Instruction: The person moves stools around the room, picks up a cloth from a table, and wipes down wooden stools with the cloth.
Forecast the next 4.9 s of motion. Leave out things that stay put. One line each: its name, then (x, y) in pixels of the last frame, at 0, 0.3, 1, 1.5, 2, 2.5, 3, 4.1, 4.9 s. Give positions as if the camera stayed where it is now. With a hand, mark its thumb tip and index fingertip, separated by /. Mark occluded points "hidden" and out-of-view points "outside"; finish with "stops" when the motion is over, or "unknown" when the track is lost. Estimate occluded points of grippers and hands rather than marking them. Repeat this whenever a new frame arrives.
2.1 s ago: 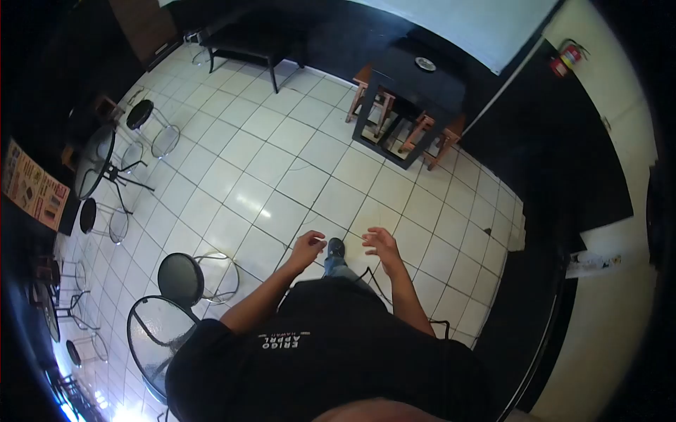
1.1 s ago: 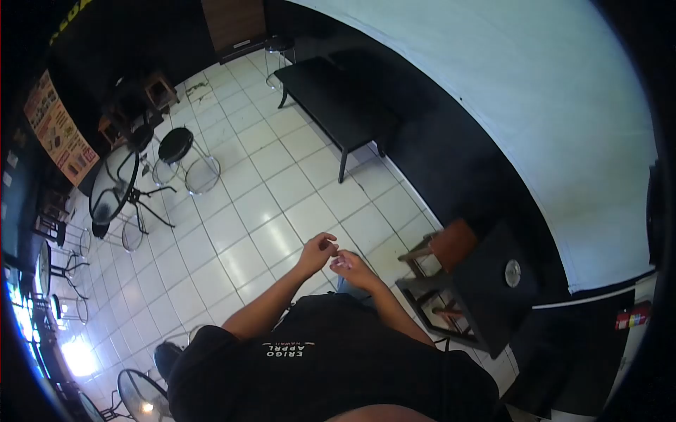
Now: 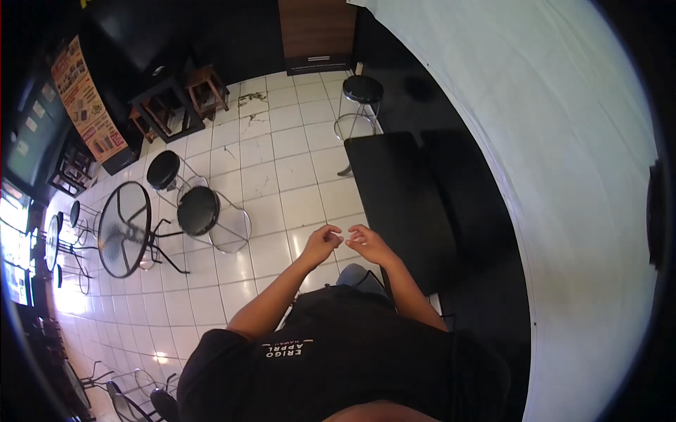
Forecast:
round black stool with chrome legs: (362, 90) (362, 90) (362, 90) (362, 90) (362, 92) (342, 89) (260, 42) (175, 186) (220, 419)
left hand: (341, 239)/(339, 235) (313, 188)/(310, 186) (295, 103)/(292, 102) (329, 85)/(326, 86) (349, 85)/(340, 90) (328, 82)/(325, 91) (250, 46)/(233, 58) (229, 186)/(212, 223) outside
right hand: (348, 243)/(350, 233) (349, 158)/(347, 159) (335, 87)/(337, 91) (368, 95)/(367, 97) (381, 84)/(383, 91) (359, 80)/(360, 87) (276, 25)/(269, 28) (152, 135)/(133, 162) (162, 380)/(153, 391)

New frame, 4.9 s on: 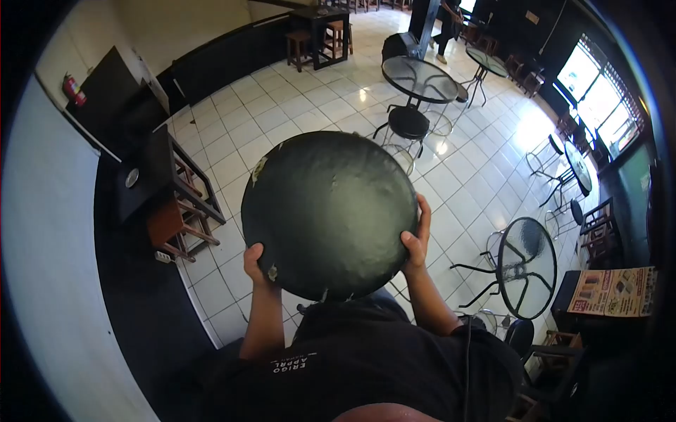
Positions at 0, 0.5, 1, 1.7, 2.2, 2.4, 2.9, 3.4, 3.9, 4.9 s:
round black stool with chrome legs: (330, 215) (301, 109) (280, 71) (322, 43) (337, 48) (342, 52) (355, 72) (366, 78) stops
left hand: (256, 248)/(271, 222) (256, 128)/(260, 119) (257, 72)/(257, 78) (308, 38)/(307, 42) (327, 41)/(327, 45) (334, 45)/(333, 49) (352, 63)/(349, 70) (362, 70)/(360, 73) (360, 73)/(359, 74) (310, 68)/(306, 68)
right hand: (408, 235)/(418, 193) (345, 98)/(355, 86) (306, 63)/(318, 58) (341, 42)/(352, 46) (352, 50)/(362, 55) (354, 54)/(364, 61) (364, 75)/(373, 82) (374, 83)/(382, 91) (376, 84)/(383, 90) (341, 85)/(350, 87)

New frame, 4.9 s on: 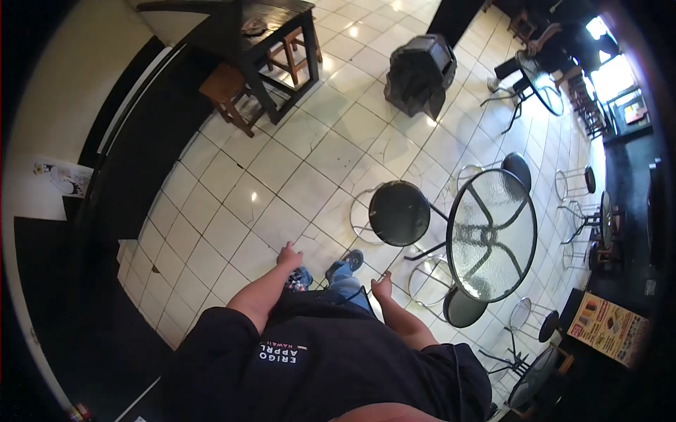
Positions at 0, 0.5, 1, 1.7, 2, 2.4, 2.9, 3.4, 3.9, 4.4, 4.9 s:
brown wooden square stool: (225, 90) (225, 90) (225, 90) (225, 90) (225, 90) (225, 90) (225, 90) (229, 94) (230, 104) (223, 87) (231, 84)
left hand: (302, 253)/(292, 242) (239, 243)/(235, 240) (203, 269)/(206, 273) (184, 168)/(185, 171) (168, 140)/(169, 140) (174, 112)/(176, 112) (196, 92)/(197, 91) (208, 89)/(210, 89) (208, 93)/(210, 96) (195, 93)/(199, 91) (183, 94)/(190, 94)
right hand: (373, 280)/(388, 271) (314, 231)/(317, 227) (248, 187)/(249, 188) (234, 121)/(237, 122) (226, 116)/(229, 118) (195, 113)/(199, 113) (217, 111)/(220, 115) (221, 96)/(229, 103) (227, 104)/(235, 112) (211, 88)/(220, 90) (182, 107)/(188, 111)

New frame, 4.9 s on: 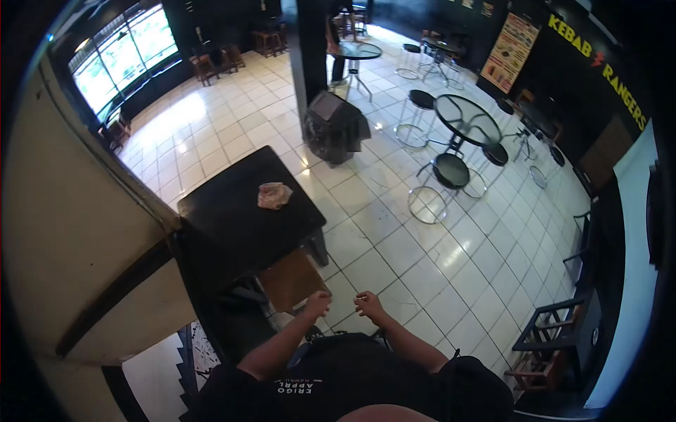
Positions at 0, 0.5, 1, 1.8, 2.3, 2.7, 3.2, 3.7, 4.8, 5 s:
left hand: (332, 298)/(329, 294) (445, 300)/(441, 299) (483, 291)/(480, 290) (555, 271)/(552, 273) (567, 238)/(564, 240) (584, 217)/(582, 218) (587, 200)/(585, 200) (577, 181)/(576, 182) (576, 150)/(575, 150) (572, 146)/(571, 147)
right hand: (355, 299)/(358, 297) (463, 297)/(462, 296) (498, 300)/(495, 301) (551, 287)/(549, 290) (573, 244)/(570, 245) (586, 223)/(584, 224) (588, 207)/(587, 209) (583, 190)/(582, 190) (576, 155)/(575, 157) (573, 153)/(573, 155)

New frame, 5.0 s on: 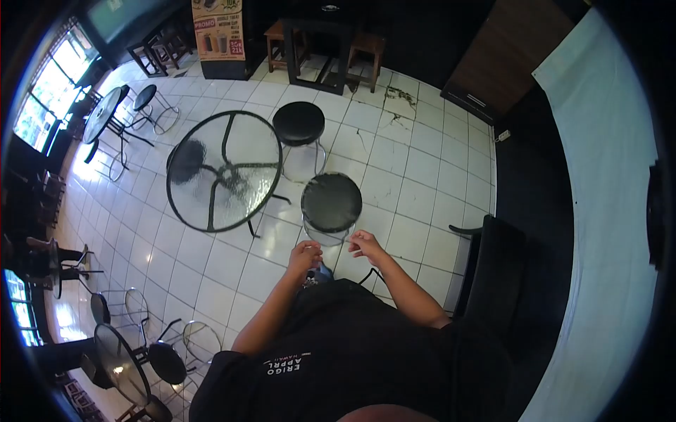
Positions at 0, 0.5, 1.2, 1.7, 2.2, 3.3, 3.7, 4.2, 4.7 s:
round black stool with chrome legs: (332, 203) (332, 203) (332, 203) (332, 204) (331, 220) (262, 303) (216, 292) (184, 276) (185, 260)
left hand: (318, 247)/(319, 244) (296, 237)/(293, 238) (317, 232)/(310, 238) (322, 218)/(314, 228) (320, 239)/(307, 245) (256, 328)/(251, 333) (214, 316)/(211, 322) (177, 296)/(175, 299) (177, 275)/(175, 278)
right hand: (350, 238)/(351, 239) (353, 228)/(353, 229) (365, 198)/(368, 194) (345, 191)/(351, 185) (349, 204)/(350, 195) (271, 275)/(268, 261) (223, 267)/(224, 256) (198, 255)/(199, 244) (200, 246)/(204, 234)

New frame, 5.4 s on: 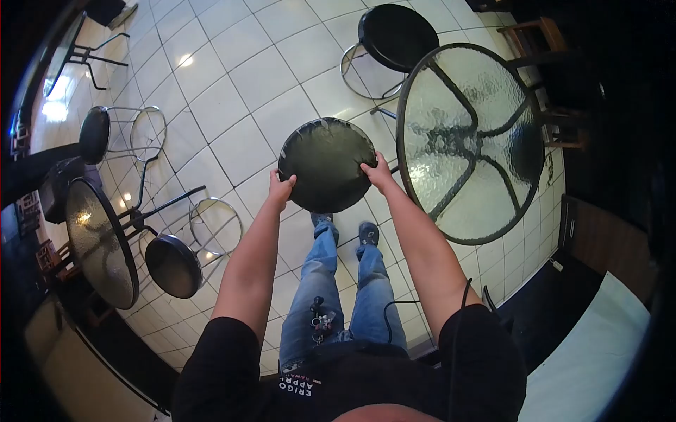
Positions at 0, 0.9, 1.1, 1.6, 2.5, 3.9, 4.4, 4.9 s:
left hand: (297, 176)/(283, 169) (309, 293)/(301, 291) (343, 324)/(338, 323) (358, 355)/(359, 353) (231, 404)/(230, 400) (110, 374)/(109, 371) (95, 359)/(95, 357) (75, 339)/(74, 337)
right hand: (361, 166)/(374, 151) (354, 266)/(351, 251) (382, 272)/(380, 260) (373, 282)/(373, 274) (228, 403)/(215, 398) (107, 367)/(103, 362) (96, 356)/(94, 353) (75, 339)/(74, 336)

